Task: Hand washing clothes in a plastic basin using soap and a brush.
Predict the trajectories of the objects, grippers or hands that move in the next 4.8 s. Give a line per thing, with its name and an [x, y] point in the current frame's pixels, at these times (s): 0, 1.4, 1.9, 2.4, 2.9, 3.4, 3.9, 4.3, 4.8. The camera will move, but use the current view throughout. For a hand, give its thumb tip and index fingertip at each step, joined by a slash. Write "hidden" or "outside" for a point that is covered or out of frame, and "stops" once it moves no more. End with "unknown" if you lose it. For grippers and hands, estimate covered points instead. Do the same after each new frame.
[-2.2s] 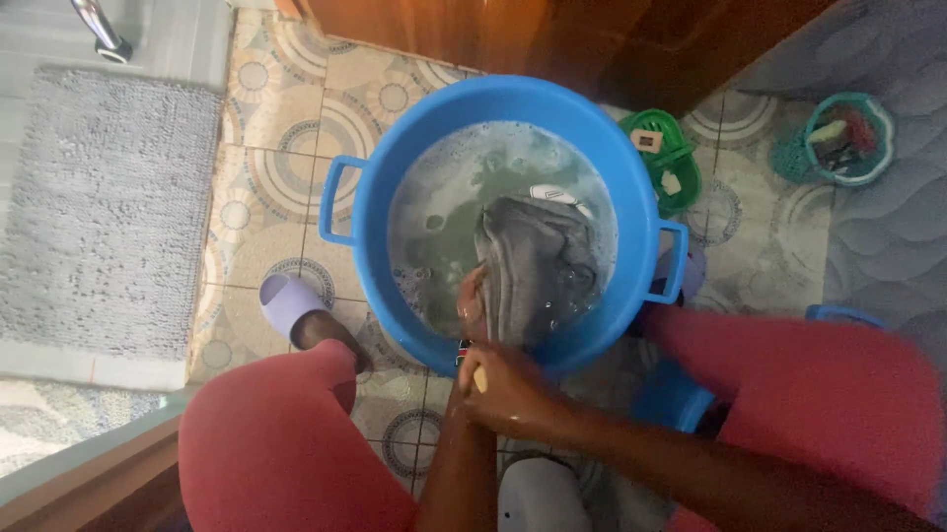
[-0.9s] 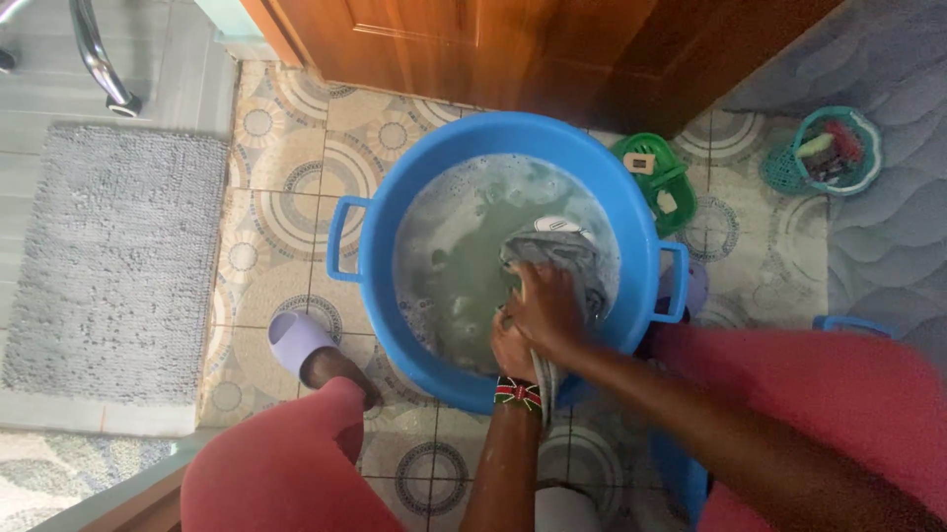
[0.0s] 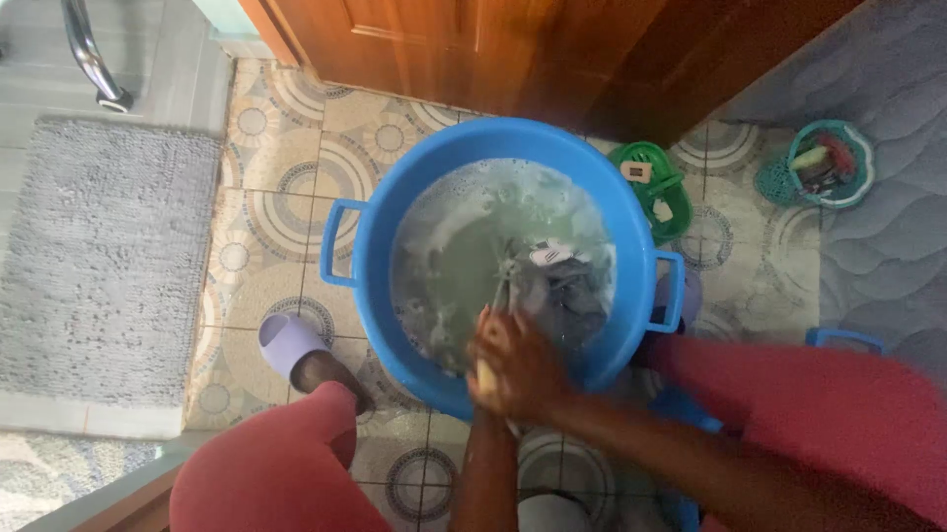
grey garment with white label: [553, 293] [508, 302] [521, 324] [536, 302] [548, 291] [532, 328] [523, 326] [511, 321] [513, 341]
yellow soap bar: [485, 375] [492, 331] [502, 252] [496, 341] [500, 297] [505, 256] [498, 280] [535, 246] [480, 323]
left hand: [549, 302]/[551, 302] [464, 318]/[488, 307] [483, 303]/[513, 283] [490, 313]/[505, 296] [490, 309]/[509, 290] [482, 299]/[516, 282] [471, 304]/[505, 288] [478, 329]/[487, 329] [471, 324]/[485, 310]
right hand: [474, 381]/[478, 351] [467, 339]/[476, 346] [482, 266]/[489, 243] [478, 348]/[464, 309] [493, 317]/[497, 278] [496, 264]/[506, 232] [481, 279]/[492, 253] [549, 222]/[522, 223] [463, 330]/[458, 337]

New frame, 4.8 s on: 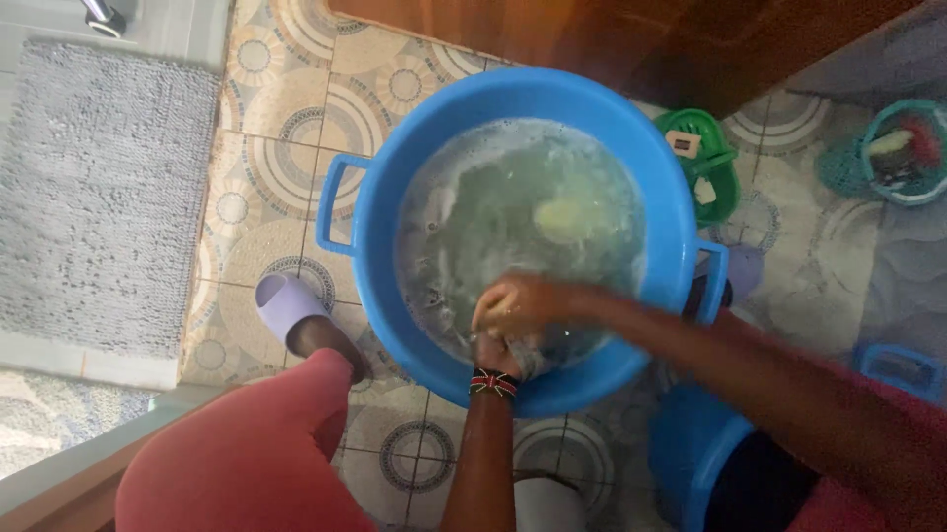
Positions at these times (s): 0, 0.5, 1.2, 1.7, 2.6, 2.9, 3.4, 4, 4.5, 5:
grey garment with white label: [536, 337] [533, 317] [522, 297] [537, 276] [524, 275] [528, 277] [515, 276] [511, 274] [507, 268] [508, 282]
yellow soap bar: [499, 309] hidden hidden hidden [684, 260] [697, 262] [700, 272] stops
left hand: [489, 310]/[505, 296] [469, 291]/[522, 268] [493, 294]/[498, 279] [488, 296]/[495, 286] [480, 289]/[467, 290] [475, 288]/[466, 285] [468, 282]/[456, 271] [473, 301]/[458, 294] [450, 280]/[434, 264] [479, 311]/[457, 313]
right hand: [485, 328]/[479, 332] [499, 251]/[506, 241] [528, 235]/[528, 231] [466, 306]/[467, 279] [694, 247]/[731, 220] [690, 234]/[728, 204] [528, 177]/[536, 156] [574, 228]/[573, 212] [576, 234]/[581, 215] [598, 252]/[610, 233]

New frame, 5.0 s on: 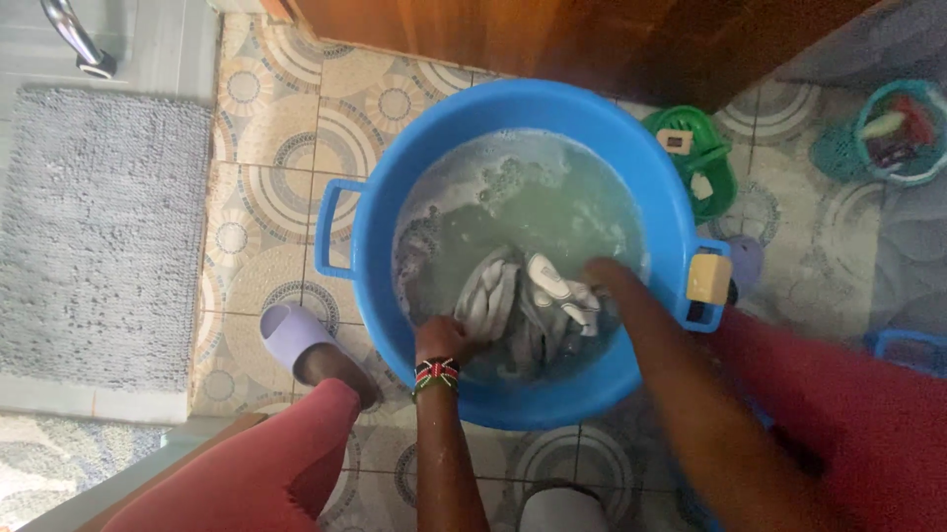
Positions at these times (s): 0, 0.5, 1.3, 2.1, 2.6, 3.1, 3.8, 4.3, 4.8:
grey garment with white label: [515, 306] [502, 300] [500, 298] [517, 315] [508, 313] [511, 311] [500, 310] [518, 315] [490, 315]
green scrubbing brush: hidden [603, 305] [516, 389] [506, 407] [580, 264] [557, 276] [533, 290] [577, 244] [521, 294]
left hand: [487, 338]/[464, 341] [471, 323]/[467, 325] [519, 332]/[518, 317] [547, 334]/[540, 316] [528, 350]/[531, 341] [564, 348]/[559, 333] [532, 334]/[529, 334] [492, 332]/[500, 342] [517, 333]/[509, 314]
right hand: [606, 267]/[618, 246] [587, 268]/[608, 248] [507, 391]/[521, 359] [492, 408]/[495, 361] [567, 277]/[589, 261] [536, 281]/[545, 277] [523, 309]/[539, 293] [572, 261]/[586, 261] [505, 318]/[518, 318]

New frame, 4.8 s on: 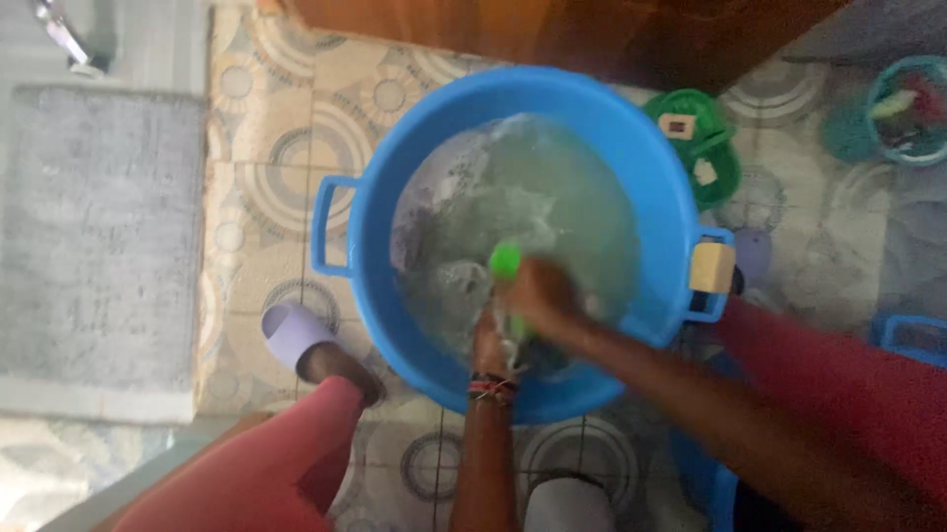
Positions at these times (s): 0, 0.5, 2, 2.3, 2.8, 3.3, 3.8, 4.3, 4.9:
grey garment with white label: [481, 299] [511, 287] [539, 287] [532, 301] [519, 297] [507, 311] [539, 283] [537, 320] [544, 333]
green scrubbing brush: [507, 273] [494, 359] [573, 277] [565, 244] [567, 232] [501, 265] [503, 342] [516, 302] [531, 255]
left hand: [508, 315]/[499, 297] [501, 303]/[521, 295] [547, 323]/[544, 312] [547, 319]/[545, 302] [500, 305]/[507, 316] [498, 310]/[504, 314] [501, 303]/[515, 300] [493, 290]/[526, 279] [498, 297]/[519, 290]
right hand: [491, 296]/[505, 297] [482, 340]/[493, 315] [547, 278]/[561, 278] [546, 257]/[570, 258] [556, 254]/[578, 237] [487, 276]/[512, 281] [491, 314]/[509, 302] [537, 220]/[564, 217] [514, 290]/[531, 291]

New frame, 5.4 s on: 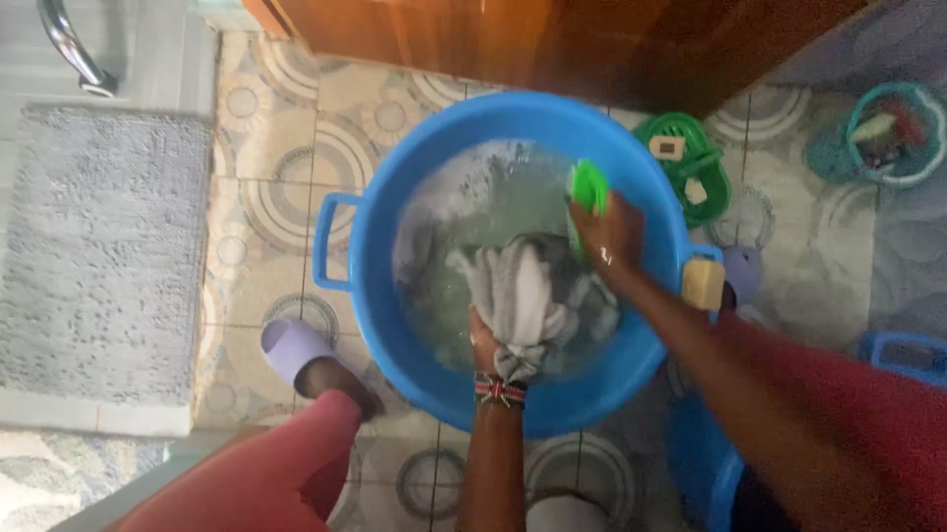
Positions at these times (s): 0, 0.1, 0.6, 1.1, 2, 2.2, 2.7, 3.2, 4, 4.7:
grey garment with white label: [525, 299] [510, 299] [520, 320] [525, 320] [523, 328] [536, 314] [524, 306] [506, 346] [506, 353] [539, 318]
green scrubbing brush: [587, 198] [586, 237] [568, 252] [578, 298] [558, 279] [591, 257] [520, 348] [520, 277] [525, 324] [484, 384]
left hand: [510, 316]/[520, 314] [511, 318]/[519, 315] [532, 334]/[533, 354] [549, 327]/[562, 318] [511, 333]/[523, 325] [508, 329]/[520, 328] [506, 331]/[521, 334] [500, 333]/[516, 338] [507, 337]/[528, 327] [510, 338]/[528, 322]
right hand: [569, 205]/[593, 204] [569, 238]/[588, 230] [552, 266]/[578, 266] [551, 304]/[580, 328] [542, 278]/[564, 285] [568, 265]/[593, 269] [501, 362]/[510, 338] [507, 287]/[526, 287] [519, 327]/[548, 333] [492, 335]/[518, 316]

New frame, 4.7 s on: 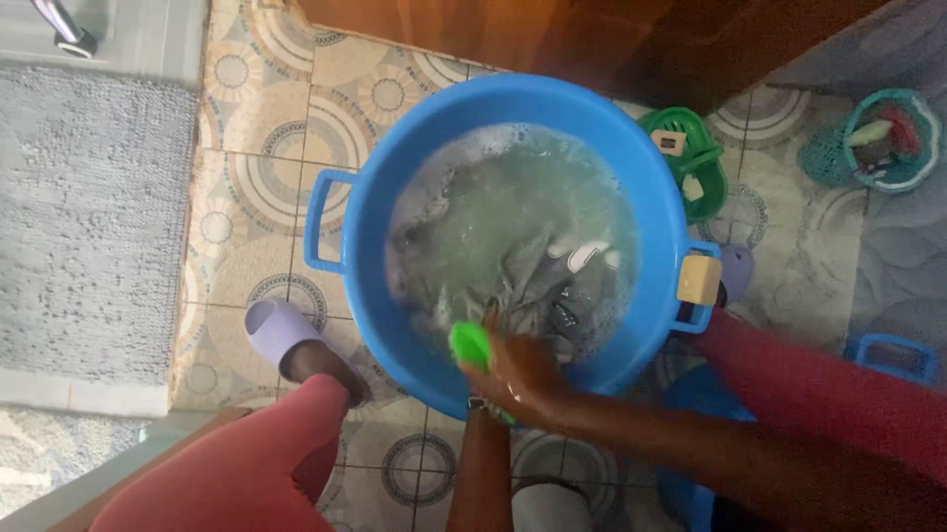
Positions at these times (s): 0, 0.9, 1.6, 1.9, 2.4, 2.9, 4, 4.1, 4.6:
grey garment with white label: [530, 293] [500, 306] [542, 312] [543, 332] [559, 296] [536, 307] [512, 296] [507, 295] [490, 295]
green scrubbing brush: [473, 355] [561, 359] [574, 311] [579, 293] [537, 350] [556, 267] [604, 282] [602, 272] [557, 236]
left hand: [501, 311]/[518, 297] [526, 329]/[534, 327] [527, 348]/[534, 348] [500, 313]/[507, 318] [532, 304]/[549, 294] [510, 310]/[531, 305] [494, 311]/[497, 317] [493, 326]/[486, 323] [475, 343]/[450, 324]
right hand: [483, 306]/[509, 289] [533, 343]/[565, 343] [578, 246]/[587, 237] [550, 285]/[580, 300] [545, 311]/[557, 299] [539, 280]/[562, 275] [585, 295]/[602, 299] [572, 289]/[589, 285] [526, 264]/[543, 230]

